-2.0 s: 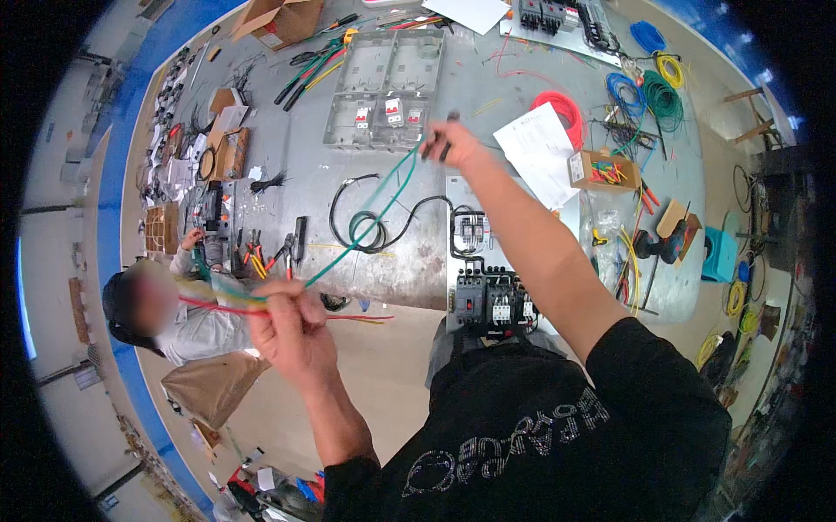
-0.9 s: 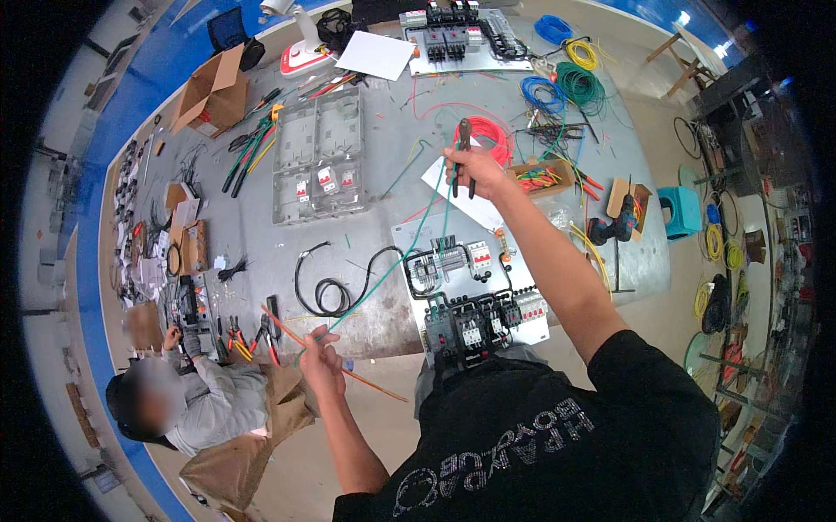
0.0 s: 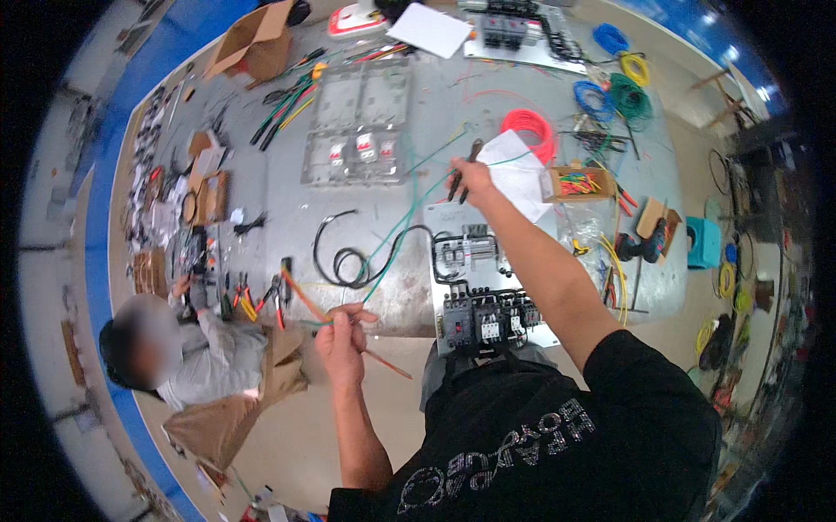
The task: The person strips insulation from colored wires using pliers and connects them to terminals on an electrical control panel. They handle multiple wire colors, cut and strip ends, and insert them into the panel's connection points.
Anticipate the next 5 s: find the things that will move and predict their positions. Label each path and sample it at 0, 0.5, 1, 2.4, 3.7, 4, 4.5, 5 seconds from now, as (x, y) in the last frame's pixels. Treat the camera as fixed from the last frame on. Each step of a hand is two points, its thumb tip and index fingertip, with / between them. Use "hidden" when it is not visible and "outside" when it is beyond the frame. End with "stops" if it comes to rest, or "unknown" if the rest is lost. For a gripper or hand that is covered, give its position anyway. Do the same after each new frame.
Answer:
dark-handled pliers: (466, 168) (432, 199) (459, 201) (594, 216) (728, 154) hidden (344, 215) (414, 115)
green wire: (398, 238) (405, 248) (430, 263) (475, 319) (536, 270) (489, 272) (324, 276) (386, 256)
red and yellow wire bundle: (340, 331) (353, 325) (365, 368) (358, 401) (361, 364) (230, 401) (318, 345) (374, 377)
left hand: (337, 312)/(357, 307) (355, 312)/(374, 303) (362, 348)/(397, 364) (377, 400)/(381, 401) (373, 362)/(377, 356) (225, 382)/(240, 357) (344, 329)/(358, 325) (392, 365)/(405, 372)
right hand: (452, 159)/(452, 166) (413, 199)/(410, 205) (433, 211)/(432, 214) (617, 194)/(611, 198) (744, 151)/(735, 133) unknown

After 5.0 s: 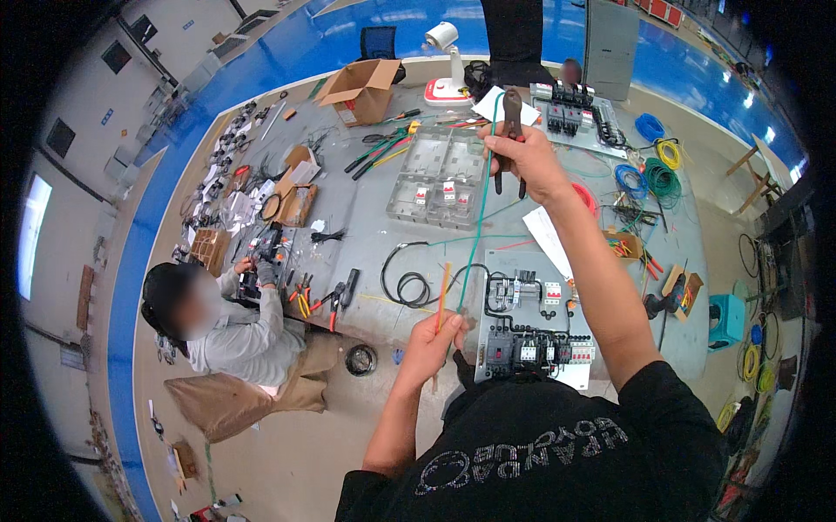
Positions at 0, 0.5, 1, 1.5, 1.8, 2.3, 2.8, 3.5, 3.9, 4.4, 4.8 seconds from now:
dark-handled pliers: (511, 134) (498, 168) (483, 212) (462, 228) (462, 246) (482, 267) (498, 330) (509, 329) (500, 286) (492, 251) (482, 263)
green wire: (481, 215) (480, 236) (467, 261) (456, 287) (459, 299) (426, 285) (448, 276) (454, 283) (446, 278) (473, 310) (474, 302)
red and yellow wire bundle: (439, 329) (438, 350) (435, 358) (414, 305) (450, 316) (424, 281) (446, 271) (451, 280) (443, 279) (463, 327) (464, 328)
left hand: (458, 318)/(466, 330) (456, 333)/(462, 346) (453, 347)/(460, 358) (396, 247)/(420, 255) (447, 280)/(466, 287) (413, 251)/(425, 252) (434, 236)/(445, 236) (438, 244)/(451, 245) (439, 273)/(457, 299) (456, 342)/(462, 365) (474, 312)/(480, 331)
right hand: (489, 138)/(482, 135) (480, 176)/(474, 170) (467, 226)/(467, 226) (447, 242)/(445, 239) (448, 258)/(446, 257) (466, 290)/(468, 288) (482, 363)/(487, 348) (484, 357)/(492, 346) (481, 299)/(475, 294) (470, 263)/(481, 269) (463, 275)/(477, 286)

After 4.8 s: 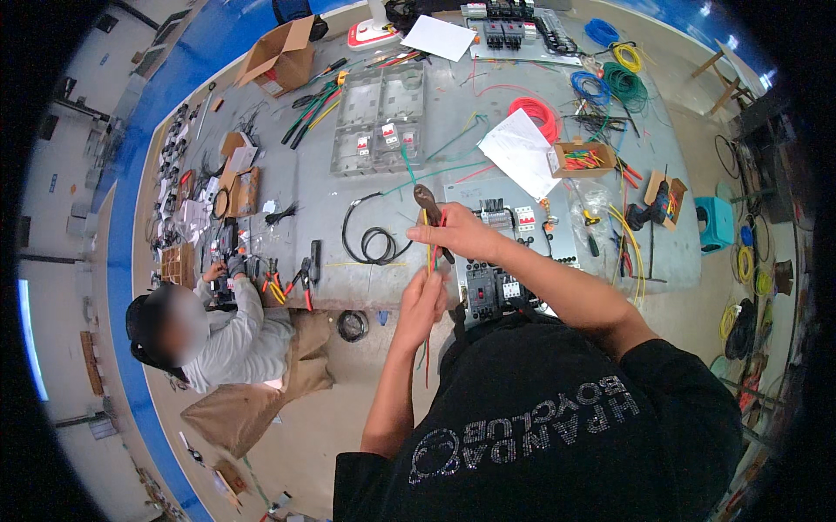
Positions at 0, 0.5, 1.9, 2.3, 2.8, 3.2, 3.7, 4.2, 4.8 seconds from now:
dark-handled pliers: (431, 213) (492, 280) (426, 244) (427, 243) (419, 191) (437, 211) (494, 197) (512, 223) (514, 232)
green wire: (432, 258) (411, 266) (414, 281) (414, 278) (395, 269) (412, 287) (458, 267) (482, 276) (489, 286)
red and yellow wire bundle: (428, 290) (406, 297) (409, 313) (409, 311) (393, 270) (409, 291) (453, 267) (479, 269) (484, 283)
left hand: (435, 269)/(448, 288) (416, 285)/(417, 299) (418, 306)/(423, 320) (417, 304)/(423, 318) (399, 259)/(403, 274) (397, 252)/(417, 268) (455, 267)/(465, 277) (477, 267)/(488, 278) (482, 282)/(493, 290)
right hand: (412, 233)/(431, 240) (486, 297)/(478, 305) (437, 255)/(418, 237) (442, 258)/(427, 240) (411, 208)/(418, 195) (423, 238)/(416, 234) (471, 208)/(477, 217) (490, 243)/(490, 240) (498, 244)/(496, 250)

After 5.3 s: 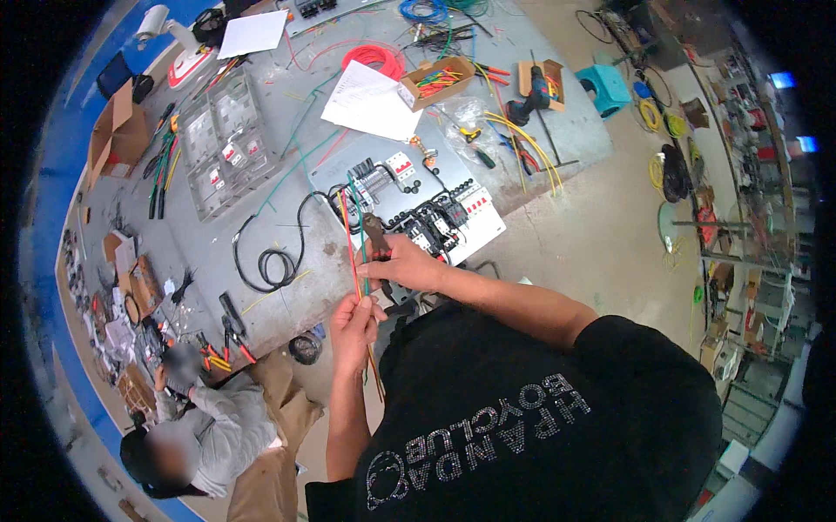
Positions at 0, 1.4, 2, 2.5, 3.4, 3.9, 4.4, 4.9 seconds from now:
dark-handled pliers: (379, 245) (435, 250) (445, 215) (488, 233) (500, 217) (492, 211) (445, 220) (440, 182)
green wire: (366, 290) (418, 269) (412, 261) (442, 284) (450, 274) (443, 268) (417, 273) (400, 257)
red and yellow wire bundle: (359, 295) (396, 297) (395, 287) (416, 312) (419, 307) (414, 303) (411, 281) (397, 259)
left hand: (364, 297)/(374, 299) (405, 298)/(412, 303) (399, 292)/(410, 296) (423, 313)/(426, 323) (423, 311)/(427, 323) (418, 307)/(425, 317) (410, 290)/(426, 294) (370, 331)/(387, 328)
right hand: (362, 272)/(363, 268) (411, 270)/(416, 270) (420, 231)/(420, 231) (463, 241)/(465, 242) (477, 222)/(476, 222) (469, 213)/(471, 216) (420, 238)/(420, 236) (419, 192)/(425, 195)

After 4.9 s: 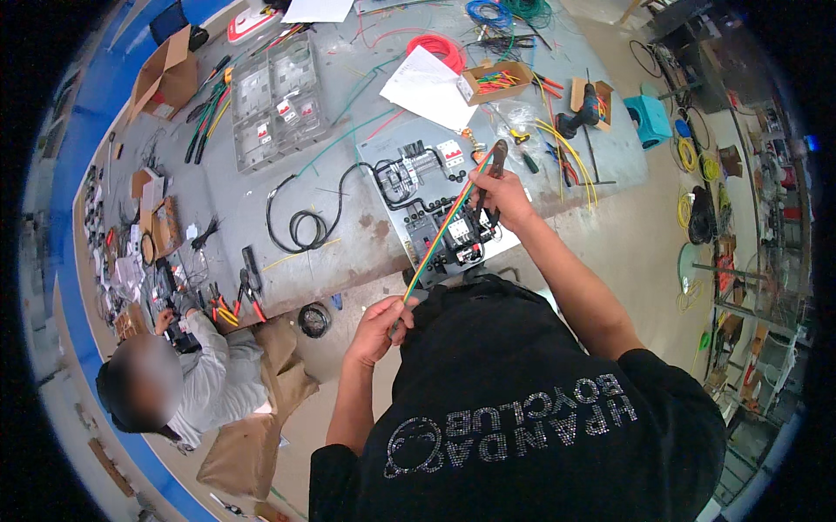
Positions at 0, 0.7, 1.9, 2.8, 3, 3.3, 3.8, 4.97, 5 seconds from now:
dark-handled pliers: (494, 170) (456, 169) (532, 241) (535, 259) (538, 262) (547, 260) (552, 217) (575, 277) (572, 276)
green wire: (443, 234) (409, 249) (347, 238) (346, 234) (347, 233) (347, 231) stops
red and yellow wire bundle: (440, 235) (404, 251) (338, 236) (340, 232) stops
left hand: (401, 300)/(417, 301) (396, 309)/(407, 308) (370, 273)/(371, 274) (373, 276)/(372, 274) (373, 276)/(371, 275) (369, 273)/(370, 276) (352, 282)/(347, 288) (331, 157)/(329, 154) (330, 158)/(329, 155)
right hand: (473, 174)/(478, 180) (437, 179)/(440, 182) (518, 235)/(517, 234) (521, 256)/(522, 256) (524, 258)/(526, 259) (535, 255)/(534, 256) (539, 215)/(539, 220) (563, 275)/(564, 280) (562, 272)/(564, 276)

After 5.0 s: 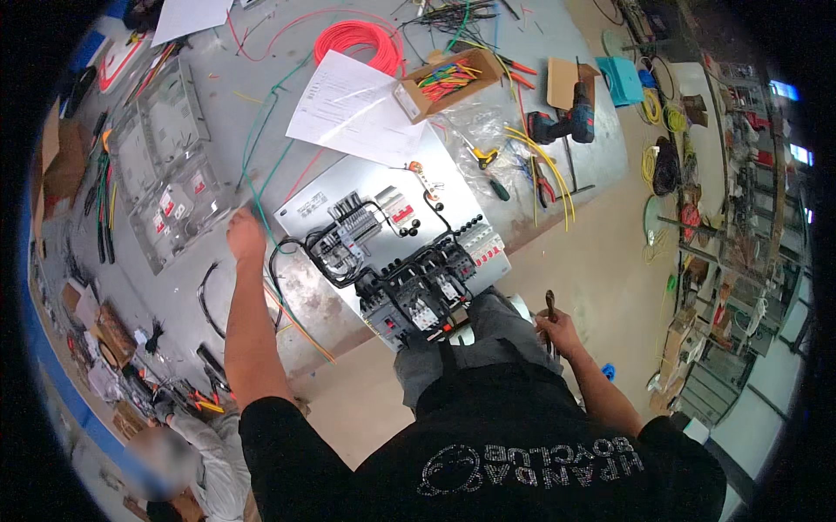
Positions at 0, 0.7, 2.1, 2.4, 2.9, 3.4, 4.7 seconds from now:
dark-handled pliers: (550, 320) (541, 276) (548, 215) (535, 215) (529, 218) (540, 244) (519, 293)
green wire: hidden hidden (521, 157) (517, 153) (514, 153) (507, 194) (438, 300)
left hand: (248, 220)/(246, 216) (237, 338)/(236, 332) (496, 277)/(489, 273) (488, 283)/(482, 280) (488, 291)/(481, 290) (512, 260)/(505, 253) (460, 301)/(454, 294)
right hand: (539, 318)/(540, 318) (526, 282)/(529, 284) (539, 212)/(538, 220) (527, 217)/(528, 223) (518, 222)/(519, 225) (532, 253)/(532, 256) (521, 312)/(523, 310)

